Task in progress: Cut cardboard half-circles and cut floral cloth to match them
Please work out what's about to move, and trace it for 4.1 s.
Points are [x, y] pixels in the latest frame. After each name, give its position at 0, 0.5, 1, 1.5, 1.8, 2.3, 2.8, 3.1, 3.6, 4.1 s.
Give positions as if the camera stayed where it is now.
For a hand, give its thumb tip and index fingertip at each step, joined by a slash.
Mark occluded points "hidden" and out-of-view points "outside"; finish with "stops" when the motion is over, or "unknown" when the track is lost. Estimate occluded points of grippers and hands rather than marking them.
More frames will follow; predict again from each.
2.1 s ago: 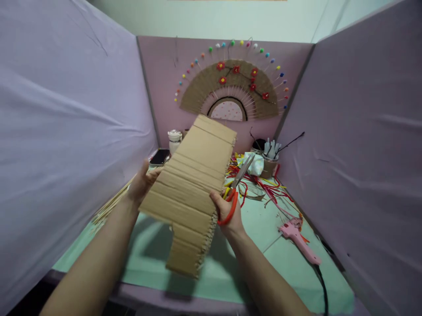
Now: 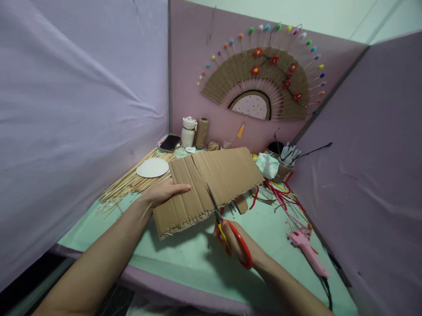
red and yellow scissors: [223, 224] [223, 222] [224, 221] [223, 219] [224, 217] [226, 217] [223, 217] [226, 212] [225, 209] [227, 212]
large cardboard sheet: [218, 180] [217, 180] [212, 181] [209, 179] [209, 179] [211, 177] [213, 176] [208, 174] stops
left hand: [191, 186]/[193, 184] [191, 188]/[194, 184] [191, 188]/[194, 183] [189, 187]/[193, 181] [189, 188]/[192, 183] [195, 193]/[198, 191] [193, 190]/[198, 187] [192, 189]/[194, 186] [195, 192]/[198, 189] [184, 183]/[188, 179]
right hand: [220, 221]/[216, 237] [215, 218]/[220, 238] [225, 219]/[217, 234] [225, 216]/[216, 232] [226, 211]/[215, 231] [214, 213]/[218, 228] [214, 206]/[219, 230] [215, 204]/[220, 225] [213, 204]/[221, 222] [231, 211]/[222, 227]

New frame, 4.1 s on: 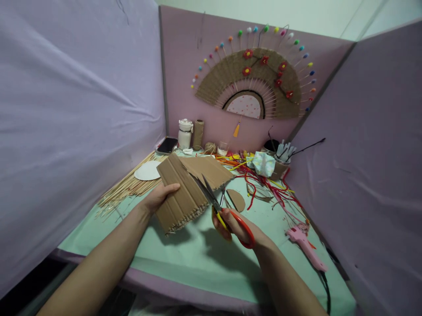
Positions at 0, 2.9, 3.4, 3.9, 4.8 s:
red and yellow scissors: [221, 211] [239, 196] [238, 195] [238, 194] [229, 197]
large cardboard sheet: [204, 177] [119, 161] [120, 163] [112, 166] [112, 166]
small corrugated cardboard piece: hidden [214, 185] [211, 188] [207, 191] [196, 149]
left hand: [180, 184]/[184, 180] [88, 158]/[91, 149] [96, 167]/[100, 150] [167, 168]/[171, 170] [173, 155]/[177, 149]
right hand: [224, 209]/[217, 226] [222, 191]/[225, 190] unknown

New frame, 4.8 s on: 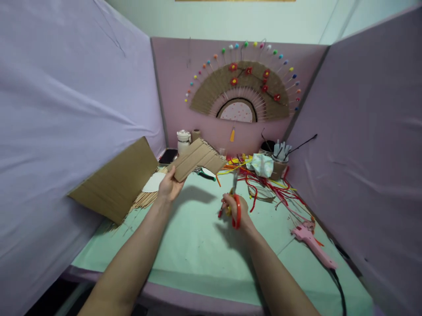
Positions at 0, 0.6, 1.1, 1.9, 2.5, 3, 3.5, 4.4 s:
red and yellow scissors: [230, 201] [225, 203] [229, 204] [233, 204] [234, 197] [236, 194] [233, 195] [229, 198]
small corrugated cardboard piece: [194, 158] [215, 170] [219, 173] [221, 176] [220, 175] [217, 174] [219, 173] [211, 175]
left hand: [174, 166]/[177, 160] [197, 177]/[198, 172] [212, 187]/[209, 181] [216, 191]/[212, 182] [214, 189]/[212, 183] [213, 189]/[211, 182] [213, 188]/[217, 185] [204, 181]/[204, 181]

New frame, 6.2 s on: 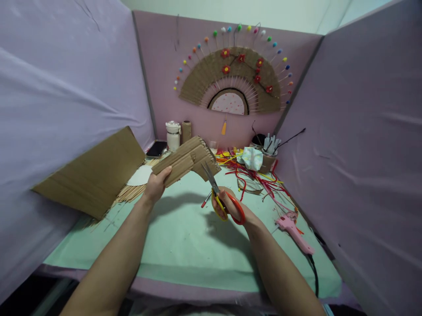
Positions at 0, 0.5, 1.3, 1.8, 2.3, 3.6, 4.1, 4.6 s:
red and yellow scissors: [219, 193] [220, 196] [213, 190] [207, 191] [210, 192] hidden [240, 176] [225, 184]
small corrugated cardboard piece: [181, 162] [186, 169] [180, 167] [183, 178] [184, 179] [196, 177] [210, 180] [186, 168]
left hand: [173, 166]/[173, 163] [177, 173]/[179, 169] [175, 170]/[174, 165] [177, 177]/[179, 173] [180, 179]/[183, 176] [190, 180]/[196, 180] [216, 181]/[214, 177] [192, 169]/[189, 167]
right hand: [221, 189]/[215, 206] [221, 195]/[219, 212] [209, 190]/[211, 208] [206, 188]/[201, 205] [202, 189]/[209, 206] unknown

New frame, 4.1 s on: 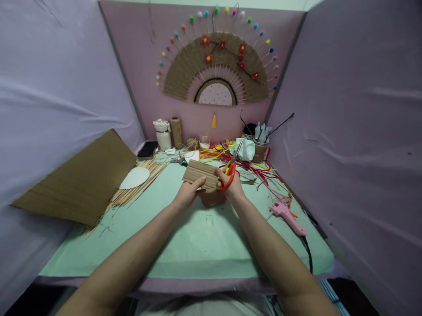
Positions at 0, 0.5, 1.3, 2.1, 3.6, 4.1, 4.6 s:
red and yellow scissors: [230, 169] [215, 178] [197, 192] stops
small corrugated cardboard piece: [201, 176] [175, 166] [170, 168] [171, 170] [173, 171] stops
left hand: [206, 177]/[205, 173] [181, 167]/[178, 165] [177, 167]/[174, 165] [177, 169]/[173, 166] [182, 170]/[176, 167] [175, 167]/[172, 166] [180, 168]/[175, 167]
right hand: [215, 167]/[222, 172] [210, 171]/[206, 184] [190, 194]/[190, 202] [189, 191]/[195, 204] stops

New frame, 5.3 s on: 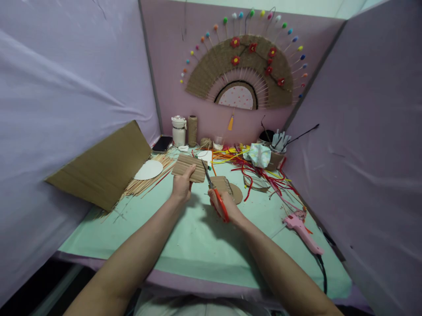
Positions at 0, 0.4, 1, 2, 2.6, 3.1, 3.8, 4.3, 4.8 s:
left hand: [196, 164]/[191, 162] [194, 163]/[189, 161] [193, 162]/[188, 160] [198, 165]/[194, 163] [198, 166]/[194, 164] [198, 165]/[193, 164] [202, 168]/[197, 164] [199, 167]/[195, 162] [201, 170]/[199, 165]

